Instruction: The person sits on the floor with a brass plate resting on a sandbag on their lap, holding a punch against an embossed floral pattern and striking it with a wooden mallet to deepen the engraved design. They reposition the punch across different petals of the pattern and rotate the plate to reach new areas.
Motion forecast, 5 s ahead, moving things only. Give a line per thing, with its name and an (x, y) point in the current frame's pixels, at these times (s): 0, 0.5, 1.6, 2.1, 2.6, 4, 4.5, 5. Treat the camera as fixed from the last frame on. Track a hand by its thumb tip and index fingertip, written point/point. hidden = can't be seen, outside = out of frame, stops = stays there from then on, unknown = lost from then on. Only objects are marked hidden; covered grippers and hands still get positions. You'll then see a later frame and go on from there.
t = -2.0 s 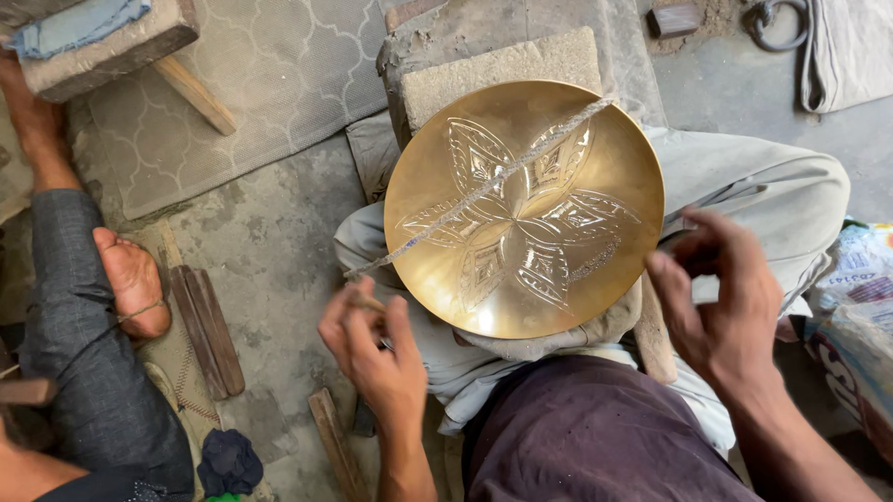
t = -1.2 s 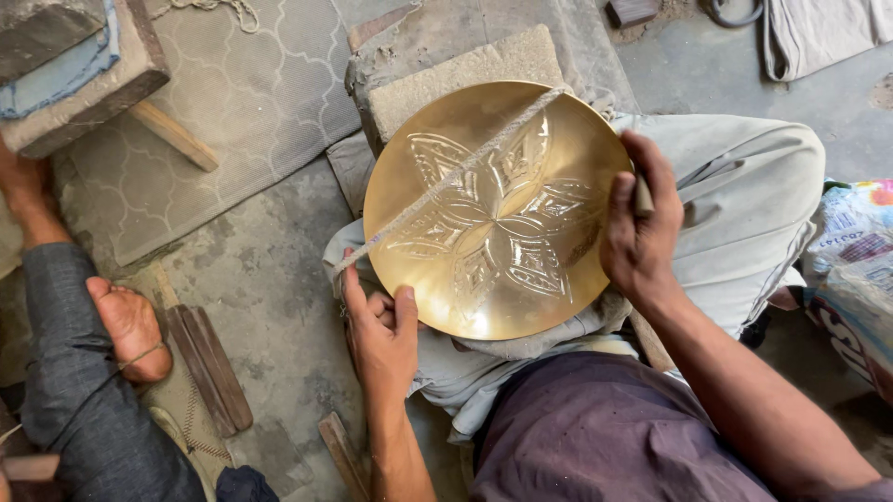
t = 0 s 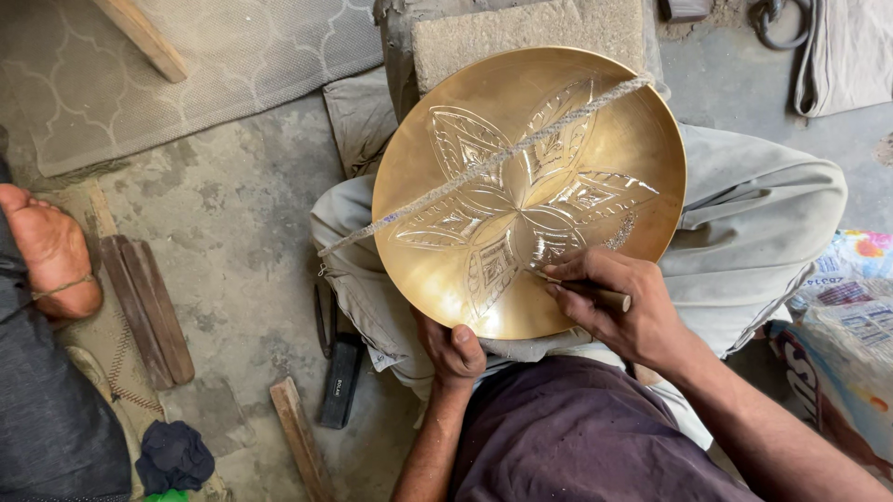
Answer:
slim metal engraving punch: (585, 289) (582, 291) (585, 305) (582, 311) (584, 321) (589, 334) (591, 338) (749, 307)
left hand: (462, 325)/(435, 276) (461, 328)/(440, 277) (462, 329)/(444, 280) (462, 330)/(445, 280) (462, 331)/(445, 281) (461, 334)/(448, 285) (461, 335)/(451, 288) (462, 330)/(443, 280)
right hand: (561, 297)/(556, 277) (558, 299)/(558, 280) (561, 311)/(561, 293) (558, 317)/(561, 296) (556, 328)/(558, 311) (564, 346)/(558, 329) (569, 344)/(560, 329) (728, 295)/(728, 291)

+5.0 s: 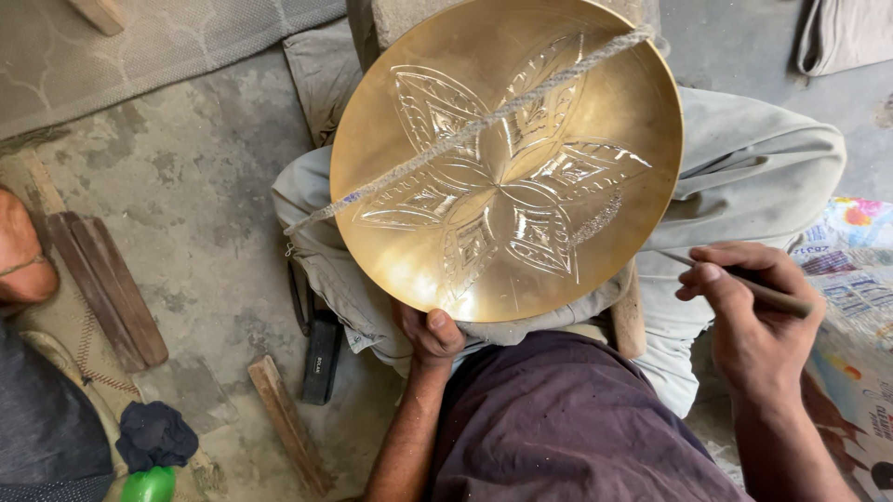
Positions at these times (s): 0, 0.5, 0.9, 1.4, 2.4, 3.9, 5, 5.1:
slim metal engraving punch: (737, 282) (762, 274) (772, 271) (776, 267) (608, 318) (583, 325) (581, 342) (582, 341)
right hand: (716, 269)/(716, 266) (749, 235)/(759, 249) (836, 226)/(752, 235) (806, 234)/(752, 242) (578, 302)/(588, 285) (558, 309)/(565, 298) (557, 327)/(558, 320) (559, 328)/(564, 319)

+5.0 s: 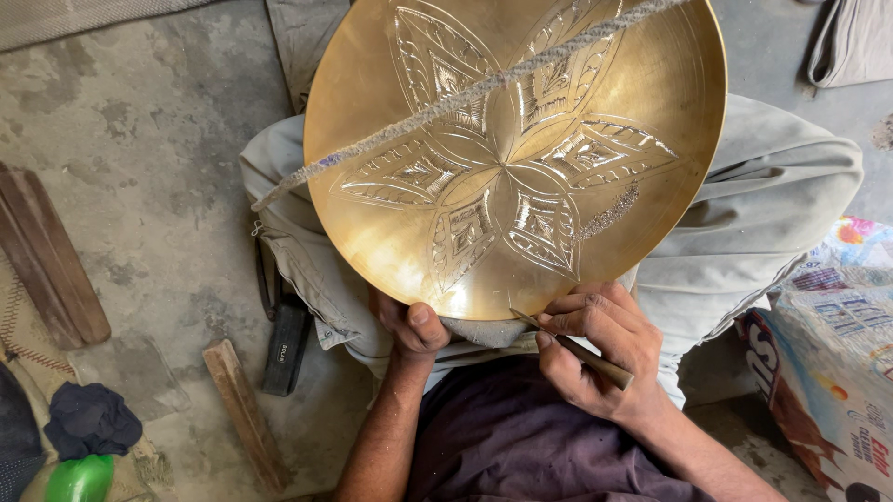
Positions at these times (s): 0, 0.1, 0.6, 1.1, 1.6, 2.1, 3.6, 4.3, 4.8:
slim metal engraving punch: (573, 349) (575, 348) (617, 334) (615, 338) (601, 347) (584, 356) (435, 366) (244, 262) (274, 219)
left hand: (420, 306)/(400, 244) (421, 306)/(400, 246) (420, 307)/(401, 246) (421, 308)/(405, 245) (420, 306)/(402, 247) (419, 307)/(401, 247) (426, 367)/(423, 340) (236, 245)/(230, 229) (277, 205)/(263, 201)
right hand: (548, 331)/(551, 323) (551, 331)/(557, 322) (595, 309)/(604, 302) (589, 311)/(600, 308) (577, 320)/(588, 317) (561, 332)/(566, 324) (699, 248)/(720, 230) (703, 181)/(788, 144) (703, 184)/(787, 148)

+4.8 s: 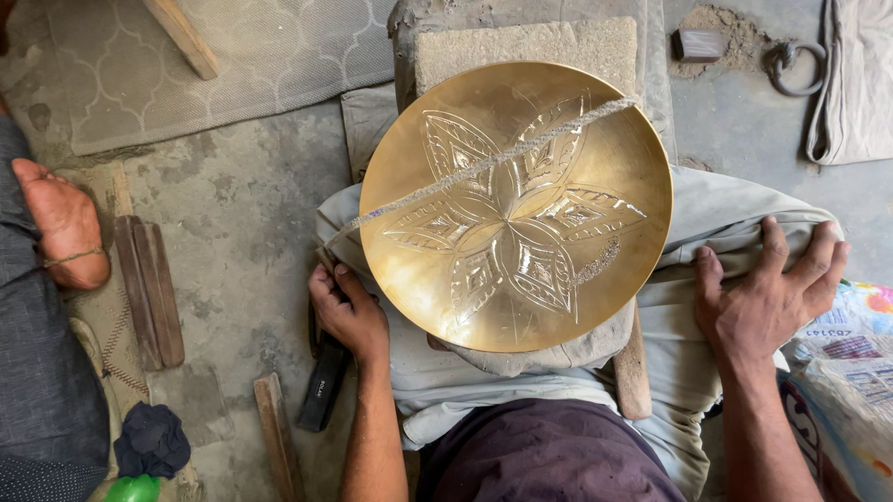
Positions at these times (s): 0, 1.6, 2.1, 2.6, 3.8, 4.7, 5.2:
slim metal engraving punch: (332, 269) (291, 430) hidden hidden (586, 337) (582, 347) (577, 359)
left hand: (336, 257)/(325, 255) (285, 457)/(276, 393) unknown
right hand: (699, 249)/(770, 219) (698, 249)/(767, 216) (702, 256)/(769, 221) (705, 254)/(771, 225) (565, 333)/(574, 316) (559, 336)/(568, 325) (555, 351)/(562, 343)

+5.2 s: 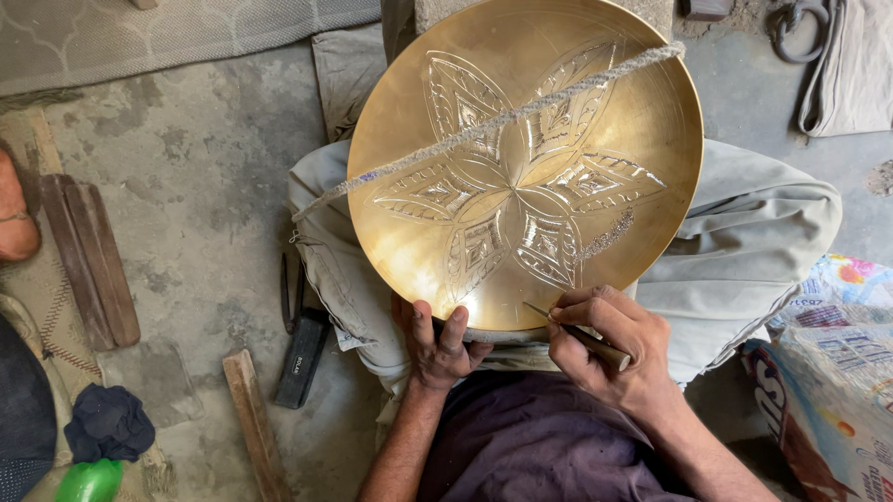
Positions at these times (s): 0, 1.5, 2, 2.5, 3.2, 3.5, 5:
slim metal engraving punch: (579, 333) (577, 288) (600, 283) (620, 282) (621, 284) (639, 272) (599, 278)
right hand: (555, 325)/(563, 316) (581, 307)/(552, 292) (603, 302)/(582, 290) (616, 300)/(615, 289) (617, 302)/(618, 289) (622, 288)/(619, 282) (588, 291)/(583, 277)

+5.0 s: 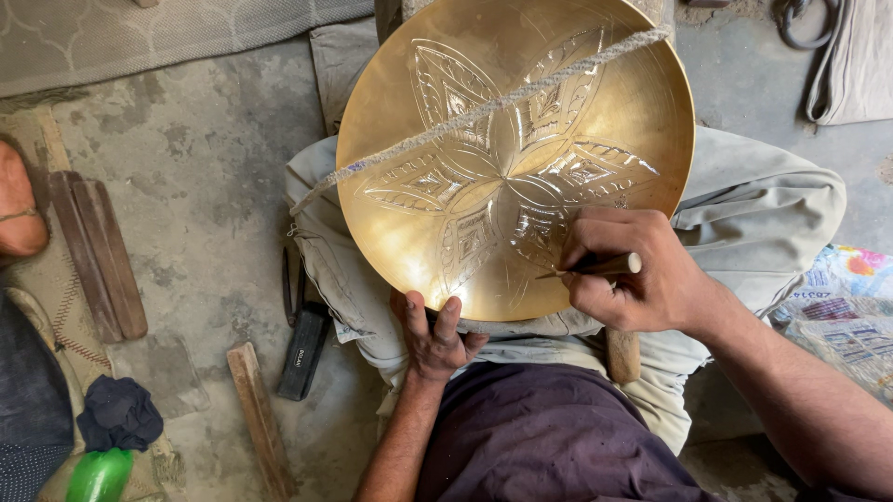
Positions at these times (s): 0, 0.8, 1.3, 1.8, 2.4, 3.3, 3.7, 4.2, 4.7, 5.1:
slim metal engraving punch: (592, 269) (466, 367) (385, 336) (459, 257) (505, 217) (512, 223) (514, 220) (520, 216) (538, 220) (532, 230)
flat wooden mallet stick: (622, 353) (622, 353) (623, 334) (732, 272) (788, 234) (803, 172) (751, 172) (762, 170) (747, 206) (767, 236)
left hand: (496, 325)/(460, 283) (468, 364)/(475, 356) (409, 331)/(389, 322) (484, 264)/(460, 239) (526, 229)/(504, 198) (537, 239)/(518, 214) (542, 240)/(521, 215) (547, 241)/(526, 216) (556, 250)/(535, 220) (557, 257)/(539, 225)
right hand: (581, 281)/(576, 268) (626, 340)/(633, 315) (609, 286)/(632, 244) (694, 288)/(736, 255) (731, 266)/(774, 236) (736, 180)/(730, 121) (711, 194)/(716, 127) (721, 203)/(721, 131) (731, 245)/(754, 180) (742, 273)/(748, 209)

